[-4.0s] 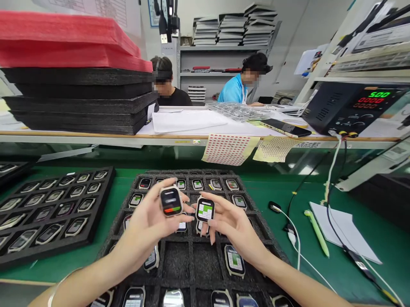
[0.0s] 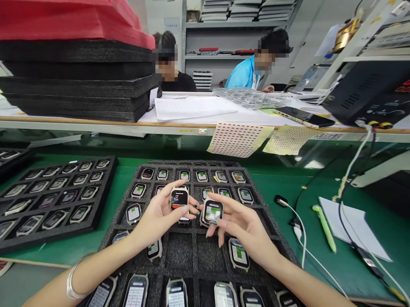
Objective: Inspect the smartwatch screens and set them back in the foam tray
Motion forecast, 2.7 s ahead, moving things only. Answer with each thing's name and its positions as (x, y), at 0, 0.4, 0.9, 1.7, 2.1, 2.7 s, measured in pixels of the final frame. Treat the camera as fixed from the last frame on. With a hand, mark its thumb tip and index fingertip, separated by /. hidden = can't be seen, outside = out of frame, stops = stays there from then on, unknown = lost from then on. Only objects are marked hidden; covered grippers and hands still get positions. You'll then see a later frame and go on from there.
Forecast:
silver smartwatch with yellow tag: (179, 200) (178, 202) (179, 201) (185, 243) hidden hidden
silver smartwatch: (213, 212) (215, 216) (211, 216) (209, 244) hidden hidden
silver smartwatch: (120, 238) (120, 238) (120, 238) (110, 242) (106, 243) (94, 225)
silver smartwatch: (154, 247) (154, 247) (154, 247) (147, 241) (144, 238) hidden
left hand: (190, 206)/(188, 180) (188, 200)/(191, 188) (188, 209)/(185, 182) (183, 266)/(186, 228) (117, 249)/(115, 232) (120, 232)/(120, 211)
right hand: (215, 217)/(207, 194) (216, 213)/(207, 200) (211, 227)/(205, 198) (206, 244)/(192, 227) (156, 240)/(149, 234) unknown

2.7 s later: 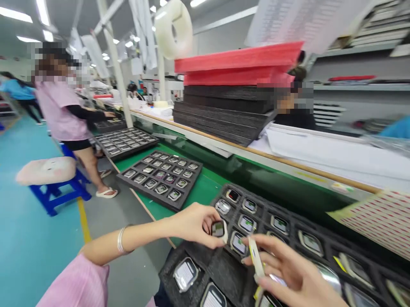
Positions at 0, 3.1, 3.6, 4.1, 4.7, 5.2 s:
silver smartwatch: (218, 229) hidden hidden (287, 247) (304, 286) (297, 278)

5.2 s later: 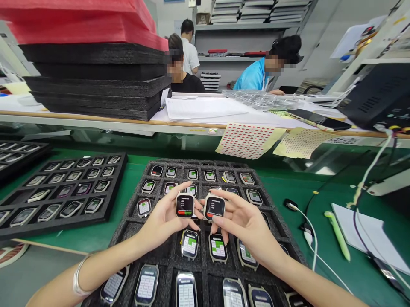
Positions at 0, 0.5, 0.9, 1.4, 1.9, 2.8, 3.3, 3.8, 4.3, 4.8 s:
silver smartwatch: (185, 206) (185, 207) (182, 208) (173, 207) (137, 228) (144, 207) stops
silver smartwatch: (215, 208) (218, 212) (212, 214) (206, 213) (159, 224) (152, 227) (169, 209) stops
black foam tray of smartwatches: (204, 228) (204, 228) (204, 228) (204, 228) (204, 228) (204, 228) (199, 223) (205, 222) (205, 208) (204, 197)
left hand: (195, 218)/(195, 182) (195, 210)/(196, 188) (195, 214)/(195, 186) (186, 228)/(180, 182) (138, 239)/(146, 214) (103, 255)/(106, 225) (107, 253)/(116, 225) (115, 232)/(123, 215) (129, 225)/(131, 198) (127, 234)/(138, 214)
right hand: (215, 216)/(211, 190) (219, 207)/(212, 196) (217, 225)/(210, 195) (204, 230)/(201, 194) (159, 243)/(152, 214) (149, 245)/(143, 216) (175, 232)/(161, 204) (266, 200)/(260, 192) (278, 179)/(275, 166) (231, 187)/(228, 180)

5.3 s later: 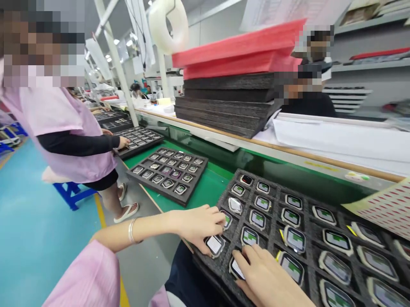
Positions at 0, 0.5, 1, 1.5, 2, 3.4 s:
silver smartwatch: (215, 245) (255, 213) (276, 229) (279, 240) (278, 240) (281, 243)
silver smartwatch: (238, 267) (300, 244) (325, 264) (332, 269) (330, 269) (335, 274)
left hand: (211, 256)/(217, 236) (257, 229)/(253, 207) (279, 247)/(280, 220) (282, 243)/(285, 232) (280, 246)/(285, 229) (284, 248)/(289, 235)
right hand: (246, 273)/(235, 260) (296, 253)/(277, 227) (317, 277)/(308, 238) (328, 258)/(311, 242) (335, 267)/(313, 240) (339, 268)/(317, 244)

